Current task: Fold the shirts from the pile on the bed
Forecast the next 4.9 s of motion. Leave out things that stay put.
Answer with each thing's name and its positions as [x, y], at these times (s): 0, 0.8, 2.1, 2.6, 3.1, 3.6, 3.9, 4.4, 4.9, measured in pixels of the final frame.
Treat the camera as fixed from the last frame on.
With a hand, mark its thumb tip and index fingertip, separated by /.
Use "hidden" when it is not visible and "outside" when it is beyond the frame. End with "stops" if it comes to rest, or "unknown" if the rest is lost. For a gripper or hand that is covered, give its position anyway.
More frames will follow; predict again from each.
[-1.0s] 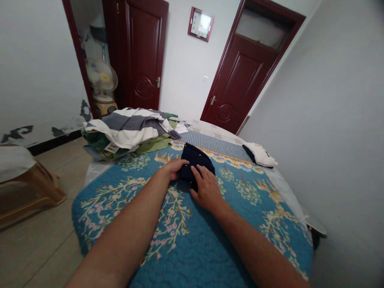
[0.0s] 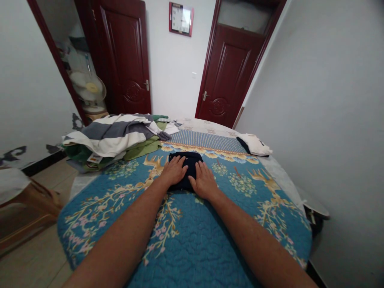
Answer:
navy polo shirt: [188, 168] [189, 168] [188, 174] [186, 174] [185, 170] [189, 170] [192, 167] [189, 156] [186, 155]
left hand: [186, 166]/[184, 157] [199, 183]/[203, 174] [185, 158]/[184, 152] [182, 155]/[181, 152] [181, 154]/[180, 152] [178, 163]/[180, 155] [197, 192]/[194, 165] [183, 164]/[184, 152] [183, 161]/[185, 155]
right hand: [189, 177]/[195, 163] [201, 153]/[199, 156] [187, 157]/[188, 156] [189, 157]/[190, 155] [185, 182]/[187, 166] [210, 162]/[208, 161] [205, 165]/[203, 168] [204, 164]/[196, 157] [208, 159]/[200, 160]

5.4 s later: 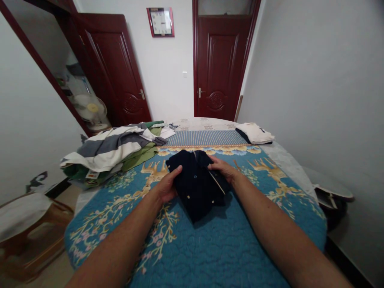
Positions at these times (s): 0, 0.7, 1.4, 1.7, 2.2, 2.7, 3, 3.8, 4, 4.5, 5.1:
navy polo shirt: [197, 182] [202, 173] [203, 175] [209, 186] [211, 188] [210, 184] [211, 186] [208, 187] [210, 187] [215, 185] [211, 188]
left hand: [184, 167]/[189, 169] [188, 177]/[191, 175] [184, 172]/[183, 172] [186, 199]/[181, 196] [189, 190]/[182, 191] [187, 179]/[186, 173] [190, 172]/[193, 167] [202, 180]/[203, 179] [205, 179]/[205, 180] [215, 195]/[220, 184] [208, 185]/[204, 170]
right hand: [207, 169]/[201, 156] [218, 157]/[217, 153] unknown

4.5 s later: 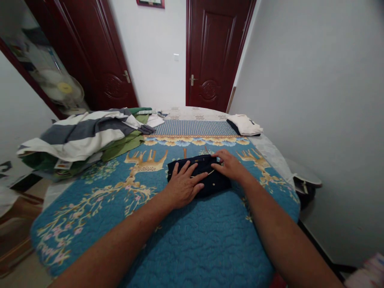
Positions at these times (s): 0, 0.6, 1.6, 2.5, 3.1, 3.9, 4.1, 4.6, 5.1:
navy polo shirt: [203, 175] [199, 178] [196, 177] [195, 179] [197, 180] [197, 178] [197, 177] [196, 176] [196, 174]
left hand: [202, 185]/[208, 174] [196, 175]/[193, 160] [166, 156]/[169, 152] [184, 165]/[182, 154] [193, 171]/[188, 158] [180, 164]/[174, 162] [183, 167]/[180, 165] [181, 166]/[180, 155] [177, 159]/[174, 153]
right hand: [213, 164]/[210, 157] [201, 166]/[198, 157] [211, 157]/[209, 148] [205, 162]/[204, 150] [197, 167]/[197, 156] [214, 157]/[214, 154] [211, 163]/[209, 162] [211, 164]/[208, 154] [211, 165]/[208, 157]

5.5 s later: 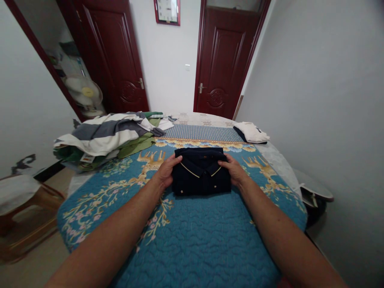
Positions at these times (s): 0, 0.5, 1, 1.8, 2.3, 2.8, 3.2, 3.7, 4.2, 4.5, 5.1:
navy polo shirt: [202, 172] [201, 174] [222, 164] [276, 147] [280, 146] [279, 145] [279, 146] [279, 143] [253, 154] stops
left hand: [185, 158]/[185, 152] [184, 158]/[185, 154] [188, 161]/[188, 157] [189, 163]/[189, 161] [190, 163]/[189, 161] [190, 163]/[189, 161] [190, 162]/[189, 161] [190, 163]/[189, 162] [191, 163]/[189, 162] [192, 166]/[191, 165] [129, 149]/[120, 146]
right hand: [218, 163]/[218, 154] [217, 169]/[214, 163] [227, 159]/[226, 155] [282, 152]/[284, 151] [282, 152]/[285, 152] [280, 154]/[284, 152] [282, 156]/[288, 155] [276, 152]/[283, 146] [261, 155]/[268, 149] [254, 157]/[259, 151] [241, 163]/[239, 159]

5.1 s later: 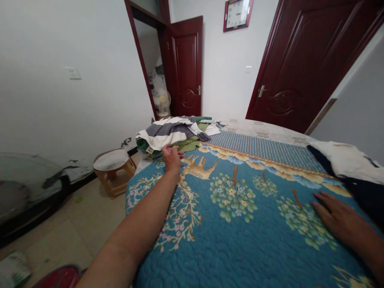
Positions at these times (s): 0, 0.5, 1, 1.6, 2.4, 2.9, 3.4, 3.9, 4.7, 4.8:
gray and white striped shirt: [170, 131] [163, 132] [159, 129] [166, 134] [161, 135] [160, 131] [179, 122] [193, 151] [216, 202] [215, 201]
left hand: [177, 148]/[171, 144] [160, 146]/[155, 148] [165, 141]/[169, 142] [201, 157]/[201, 161] [199, 160]/[200, 161] [166, 147]/[161, 139] unknown
right hand: [314, 205]/[311, 196] [312, 202]/[312, 198] [284, 194]/[287, 190] [282, 193]/[284, 187] [190, 149]/[194, 144] [193, 128]/[197, 126] [233, 81]/[236, 74] unknown

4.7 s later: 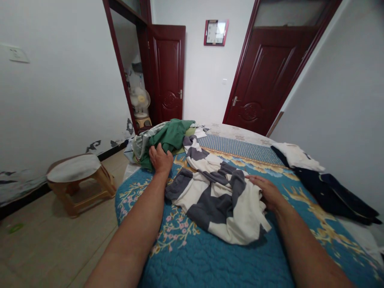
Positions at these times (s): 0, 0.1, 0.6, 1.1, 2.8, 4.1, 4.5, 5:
gray and white striped shirt: [216, 196] [216, 195] [218, 191] [204, 184] [216, 175] [217, 168] [216, 168] [207, 164]
left hand: [167, 152]/[161, 144] [171, 149]/[168, 144] [195, 168]/[191, 169] [166, 144]/[167, 144] [219, 197]/[223, 196] [218, 171]/[219, 174] [222, 178]/[227, 180] [177, 145]/[179, 144]
right hand: [248, 179]/[246, 178] [251, 178]/[249, 177] [265, 176]/[265, 175] [241, 187]/[238, 188] [270, 171]/[270, 169] [247, 177]/[241, 177] [229, 181]/[224, 181] [249, 177]/[247, 164]

